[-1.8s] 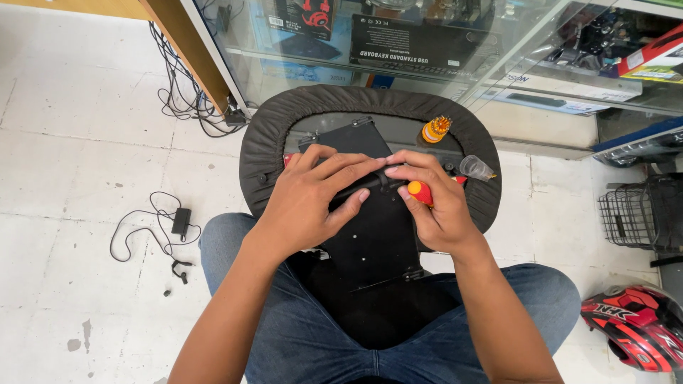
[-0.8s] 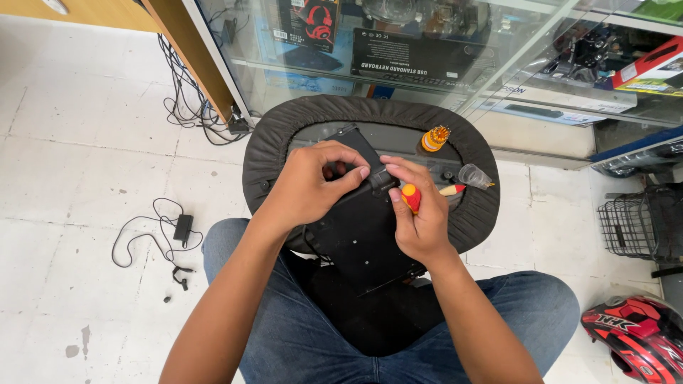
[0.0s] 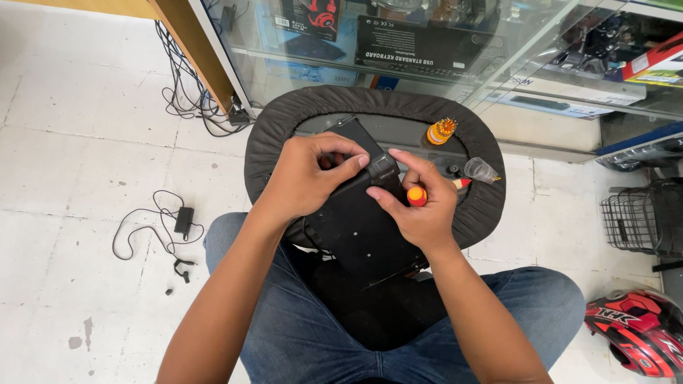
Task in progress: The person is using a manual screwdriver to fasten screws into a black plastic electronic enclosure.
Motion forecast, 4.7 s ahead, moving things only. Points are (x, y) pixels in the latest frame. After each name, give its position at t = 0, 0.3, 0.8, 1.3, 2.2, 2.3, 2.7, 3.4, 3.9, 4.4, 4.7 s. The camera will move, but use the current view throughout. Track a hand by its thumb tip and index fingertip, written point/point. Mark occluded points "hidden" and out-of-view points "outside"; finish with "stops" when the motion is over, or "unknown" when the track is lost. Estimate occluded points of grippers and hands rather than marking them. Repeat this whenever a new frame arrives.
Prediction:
red and yellow screwdriver: (416, 196) (405, 190) (407, 175) (410, 180) (409, 183) (408, 183) (406, 174) (398, 170) (403, 185) (396, 179) (402, 180)
small black plastic corner cap: (383, 167) (381, 166) (367, 170) (369, 171) (374, 165) (372, 165) (372, 159) (363, 158) (372, 158) stops
left hand: (367, 159)/(368, 154) (364, 159)/(367, 152) (352, 169)/(357, 160) (355, 181)/(358, 163) (367, 179)/(365, 158) (366, 179)/(363, 159) (367, 175)/(362, 154) (357, 178)/(351, 154) (357, 160)/(364, 151) (351, 150)/(354, 148) (358, 152)/(360, 150)
right hand: (371, 186)/(395, 149) (374, 180)/(392, 148) (385, 170)/(376, 147) (387, 172)/(374, 154) (391, 171)/(374, 155) (389, 170)/(373, 156) (387, 162)/(373, 148) (378, 159)/(365, 142) (390, 167)/(370, 157) (386, 164)/(364, 156) (391, 166)/(370, 158)

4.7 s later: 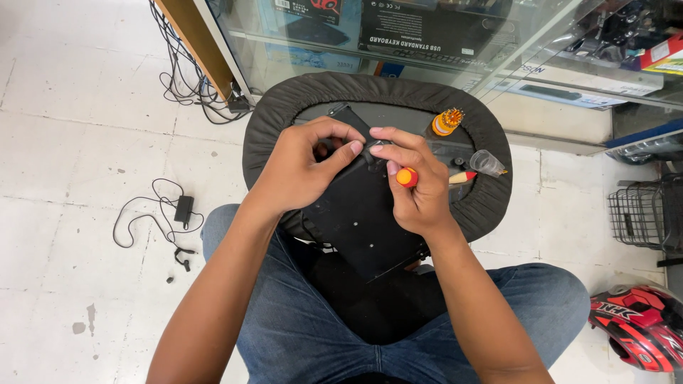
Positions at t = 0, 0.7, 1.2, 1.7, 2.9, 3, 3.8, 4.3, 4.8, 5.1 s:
black box enclosure: (360, 199) (375, 209) (369, 191) (341, 233) (361, 202) (379, 198) (404, 160) (388, 135) (395, 133) (395, 133)
red and yellow screwdriver: (407, 177) (439, 181) (484, 270) (388, 346) (371, 262) (410, 255) (472, 192) (444, 180) (492, 162) (485, 176)
small black plastic corner cap: (375, 151) (404, 154) (454, 227) (366, 305) (339, 239) (378, 224) (459, 163) (426, 154) (408, 116) (425, 146)
left hand: (360, 146)/(363, 143) (389, 145)/(390, 141) (435, 218)/(425, 219) (359, 290)/(351, 287) (310, 235)/(313, 227) (353, 226)/(357, 217) (445, 179)/(450, 154) (414, 163)/(419, 145) (399, 132)/(396, 111) (411, 160)/(413, 118)
right hand: (395, 161)/(373, 153) (421, 167)/(405, 149) (467, 243)/(469, 233) (372, 334)/(364, 323) (363, 242)/(351, 218) (399, 233)/(393, 206) (466, 176)/(472, 156) (441, 167)/(440, 147) (473, 158)/(460, 149) (461, 171)/(448, 169)

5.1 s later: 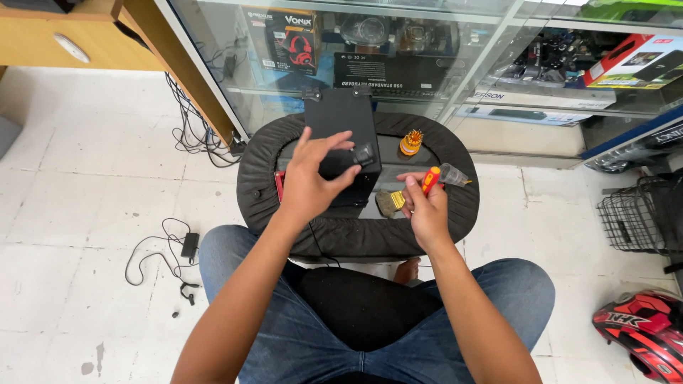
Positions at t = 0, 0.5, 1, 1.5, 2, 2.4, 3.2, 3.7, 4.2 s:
red and yellow screwdriver: (430, 180) (411, 173) (404, 173) (372, 163) (386, 147) (383, 147) (371, 161) (400, 162) (399, 164)
small black plastic corner cap: (364, 155) (374, 168) (368, 169) (364, 167) (360, 166) (356, 167) (361, 168) stops
left hand: (357, 168)/(349, 133) (364, 177)/(365, 142) (356, 176)/(352, 143) (352, 178)/(339, 138) (352, 175)/(337, 141) (351, 177)/(334, 146) (356, 178)/(330, 146) (357, 178)/(345, 149) (361, 176)/(351, 152)
right hand: (410, 178)/(400, 178) (388, 172)/(384, 161) (379, 171)/(383, 160) (368, 168)/(368, 161) (370, 164)/(368, 156) (366, 166)/(364, 158) (369, 171)/(360, 158) (379, 166)/(377, 157) (375, 166)/(376, 158)

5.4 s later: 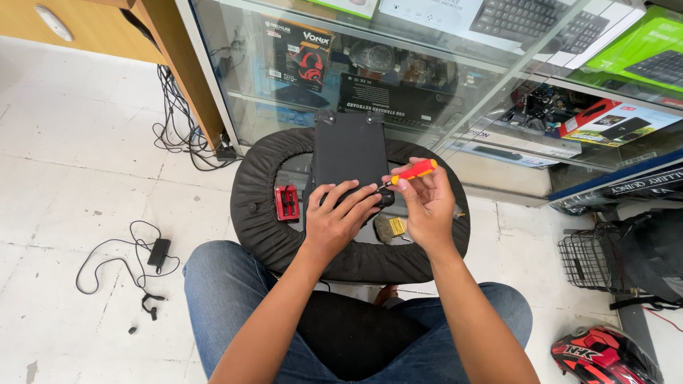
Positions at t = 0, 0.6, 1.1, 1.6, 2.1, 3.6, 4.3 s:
red and yellow screwdriver: (412, 172) (409, 172) (401, 175) (401, 176) (409, 179) (405, 181) (388, 186)
right hand: (402, 181)/(411, 161) (400, 183)/(415, 152) (409, 172)/(408, 158) (402, 178)/(408, 163) (422, 178)/(419, 164) (410, 184)/(408, 169) (398, 186)/(400, 185)

